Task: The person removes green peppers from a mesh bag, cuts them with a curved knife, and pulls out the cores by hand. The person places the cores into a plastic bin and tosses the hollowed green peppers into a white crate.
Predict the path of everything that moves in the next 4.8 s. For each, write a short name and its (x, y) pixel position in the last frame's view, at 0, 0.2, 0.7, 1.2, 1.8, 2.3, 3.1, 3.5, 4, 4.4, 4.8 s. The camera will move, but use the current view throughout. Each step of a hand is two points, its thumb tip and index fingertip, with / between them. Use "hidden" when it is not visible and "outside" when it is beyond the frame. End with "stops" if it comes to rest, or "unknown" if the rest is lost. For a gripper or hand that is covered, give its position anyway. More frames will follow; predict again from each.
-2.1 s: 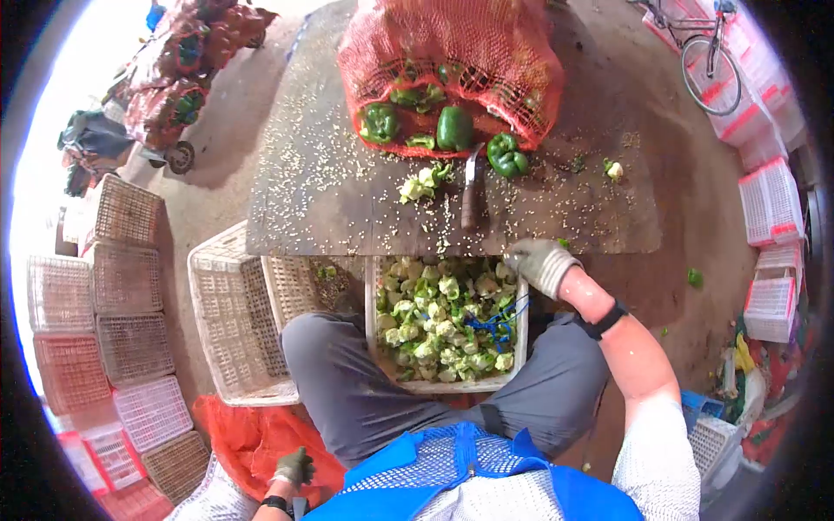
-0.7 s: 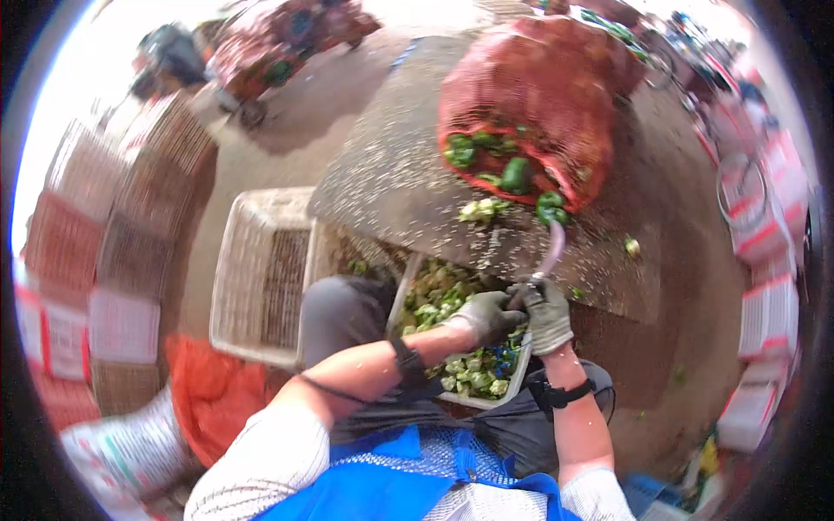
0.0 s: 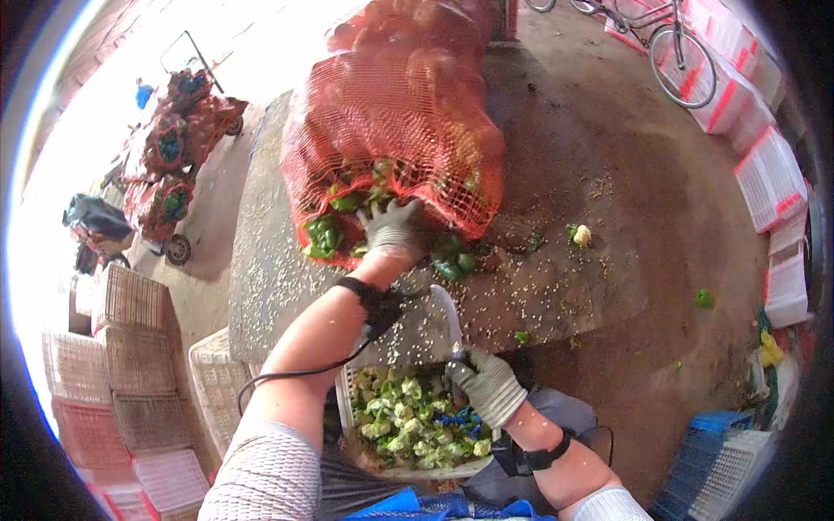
curved knife: (452, 332) (450, 330) (385, 393) (309, 377) (376, 380) (383, 392) (376, 353) (381, 363) (358, 371) (390, 312) (383, 320)
green bell pepper: (395, 212) (403, 239) (329, 351) (292, 350) (280, 317) (374, 391) (373, 391) (386, 403) (368, 389) (369, 345) (377, 366)
left hand: (429, 231)/(415, 209) (409, 230)/(399, 211) (326, 375)/(296, 331) (282, 373)/(259, 331) (223, 319)/(260, 307) (364, 442)/(340, 356) (339, 422)/(363, 387) (224, 393)/(231, 389) (330, 385)/(350, 405) (360, 380)/(359, 343) (372, 401)/(379, 358)
right hand: (448, 368)/(446, 360) (447, 366)/(445, 360) (379, 427)/(382, 413) (313, 408)/(312, 392) (384, 419)/(387, 416) (360, 434)/(385, 402) (374, 409)/(371, 376) (366, 419)/(358, 381) (357, 416)/(353, 376) (363, 374)/(382, 318) (369, 373)/(368, 334)

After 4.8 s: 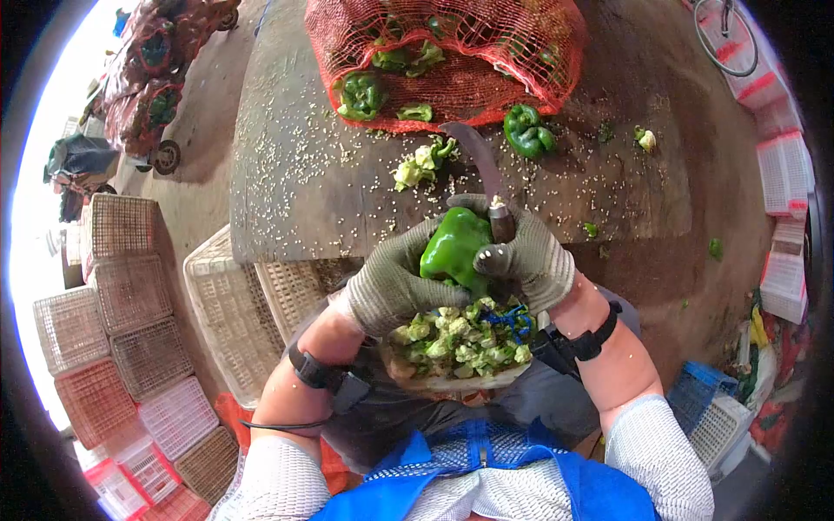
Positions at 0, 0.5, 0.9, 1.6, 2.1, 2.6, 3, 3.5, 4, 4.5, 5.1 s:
curved knife: (489, 182) (478, 184) (491, 178) (621, 204) (659, 178) (590, 184) (501, 205) (442, 204) (419, 220) (477, 197) (454, 220)
green bell pepper: (457, 250) (446, 252) (448, 249) (253, 376) hidden hidden hidden hidden hidden hidden hidden
green bell pepper: (528, 132) (528, 132) (528, 132) (528, 132) (531, 121) (468, 222) (465, 257) (399, 204) (387, 191) (423, 221) (437, 256)
left hand: (470, 298)/(470, 237) (431, 282)/(433, 258) (445, 299)/(435, 238) (253, 338)/(213, 322) (538, 129)/(526, 119) (491, 221)/(468, 197) (465, 253)/(468, 233) (405, 208)/(382, 193) (377, 183)/(358, 176) (418, 216)/(407, 196) (438, 235)/(451, 227)
right hand: (479, 256)/(455, 205) (466, 246)/(447, 205) (460, 243)/(454, 207) (582, 263)/(580, 233) (621, 209)/(625, 191) (558, 229)/(556, 213) (471, 254)/(481, 226) (439, 247)/(449, 220) (433, 256)/(437, 223) (445, 260)/(462, 220) (448, 279)/(456, 233)

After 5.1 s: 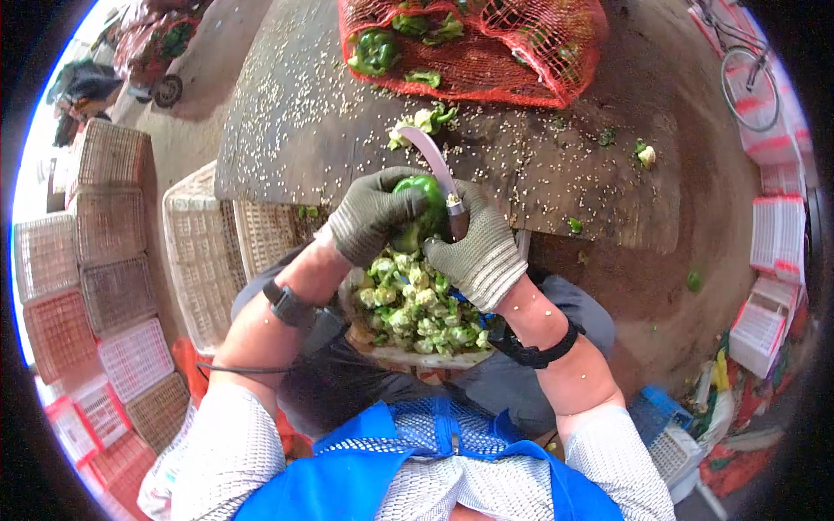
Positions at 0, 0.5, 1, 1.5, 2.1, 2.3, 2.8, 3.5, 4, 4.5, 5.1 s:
curved knife: (443, 180) (506, 156) (404, 224) (406, 206) (474, 167) (504, 159) (542, 133) (431, 192) (442, 207) (471, 157) (454, 170)
green bell pepper: (420, 208) (431, 218) (163, 368) (160, 291) (462, 214) (484, 222) (439, 215) (181, 316) (209, 337) (427, 200) (405, 220)
left hand: (425, 188)/(438, 187) (395, 179)/(418, 206) (192, 293)/(226, 282) (197, 221)/(239, 197) (443, 201)/(430, 192) (439, 181)/(433, 187) (371, 171)/(388, 192) (210, 312)/(200, 300) (227, 237)/(270, 229) (422, 184)/(425, 159) (421, 242)/(426, 210)
right hand: (425, 237)/(443, 193) (458, 214)/(461, 182) (375, 296)/(379, 236) (372, 283)/(384, 219) (432, 234)/(448, 185) (445, 225)/(461, 190) (492, 180)/(495, 170) (405, 248)/(387, 219) (401, 275)/(404, 217) (429, 210)/(430, 179) (416, 239)/(423, 208)

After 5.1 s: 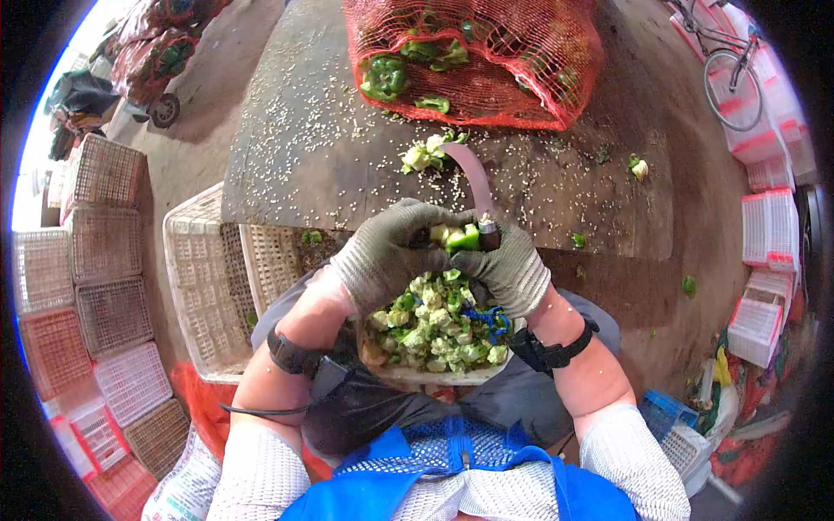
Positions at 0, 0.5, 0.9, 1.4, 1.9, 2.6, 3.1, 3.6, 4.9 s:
curved knife: (480, 193) (481, 196) (466, 206) (469, 206) (550, 217) (566, 188) (592, 202) (544, 193) (558, 172)
green bell pepper: (459, 238) (469, 238) (452, 239) (428, 260) hidden hidden hidden hidden hidden
bunch of pepper cores: (427, 152) (427, 152) (427, 152) (427, 152) (427, 152) (460, 154) hidden hidden hidden
red mesh bag of peppers: (472, 59) (472, 59) (472, 59) (472, 59) (472, 59) (472, 59) (472, 59) (472, 59) outside
left hand: (451, 261)/(453, 231) (465, 258)/(463, 236) (448, 238)/(447, 225) (411, 299)/(410, 274) (251, 321)/(212, 266) (467, 186)/(473, 164) (441, 149)/(454, 136) (414, 108)/(423, 103) (502, 47)/(503, 43)
right hand: (447, 258)/(450, 229) (458, 251)/(458, 239) (439, 255)/(446, 243) (453, 263)/(442, 252) (522, 260)/(505, 254) (539, 222)/(532, 220) (558, 240)/(550, 237) (518, 228)/(515, 227) (538, 199)/(529, 200)

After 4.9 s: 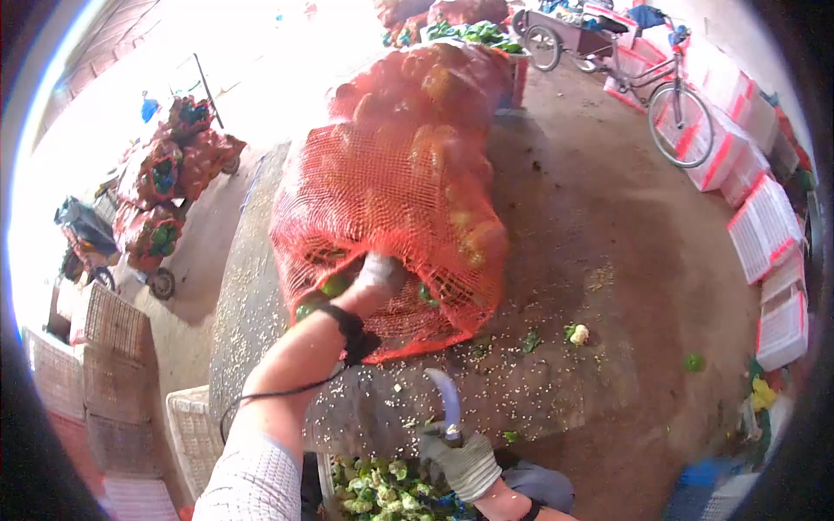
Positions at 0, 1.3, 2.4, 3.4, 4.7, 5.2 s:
curved knife: (450, 406) (439, 376) (432, 365) (435, 358) (449, 421) (470, 420)
large green bell pepper: hidden hidden hidden hidden (468, 320) (441, 366)
red mesh bag of peppers: (391, 215) (377, 225) (394, 231) (404, 204) (405, 214) (408, 221)
left hand: (413, 256)/(416, 248) (280, 188)/(279, 174) (348, 206)/(347, 191) (384, 197)/(395, 181) (478, 259)/(488, 229) (451, 323)/(462, 279)
right hand: (425, 440)/(422, 437) (411, 405)/(414, 397) (409, 396)/(410, 374) (409, 385)/(423, 368) (425, 456)/(430, 432) (442, 456)/(442, 439)

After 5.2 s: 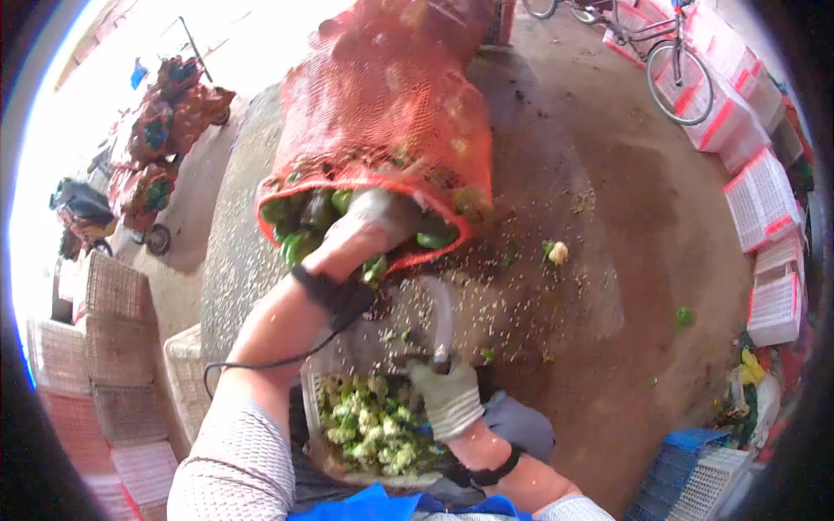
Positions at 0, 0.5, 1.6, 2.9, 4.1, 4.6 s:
curved knife: (442, 326) (428, 345) (261, 473) (331, 353) (144, 385) (204, 389)
large green bell pepper: (418, 278) (391, 324) (225, 426) (328, 364) (257, 498) (234, 373)
red mesh bag of peppers: (384, 137) (369, 149) stops
left hand: (421, 225)/(432, 183) (384, 358)/(367, 312) (223, 482)/(169, 449) (297, 405)/(289, 336) outside/(195, 471) (193, 444)/(157, 388)
right hand: (413, 363)/(414, 346) (402, 377)/(407, 359) (267, 481)/(270, 475) (319, 404)/(321, 356) (164, 427)/(165, 405) (202, 438)/(209, 381)

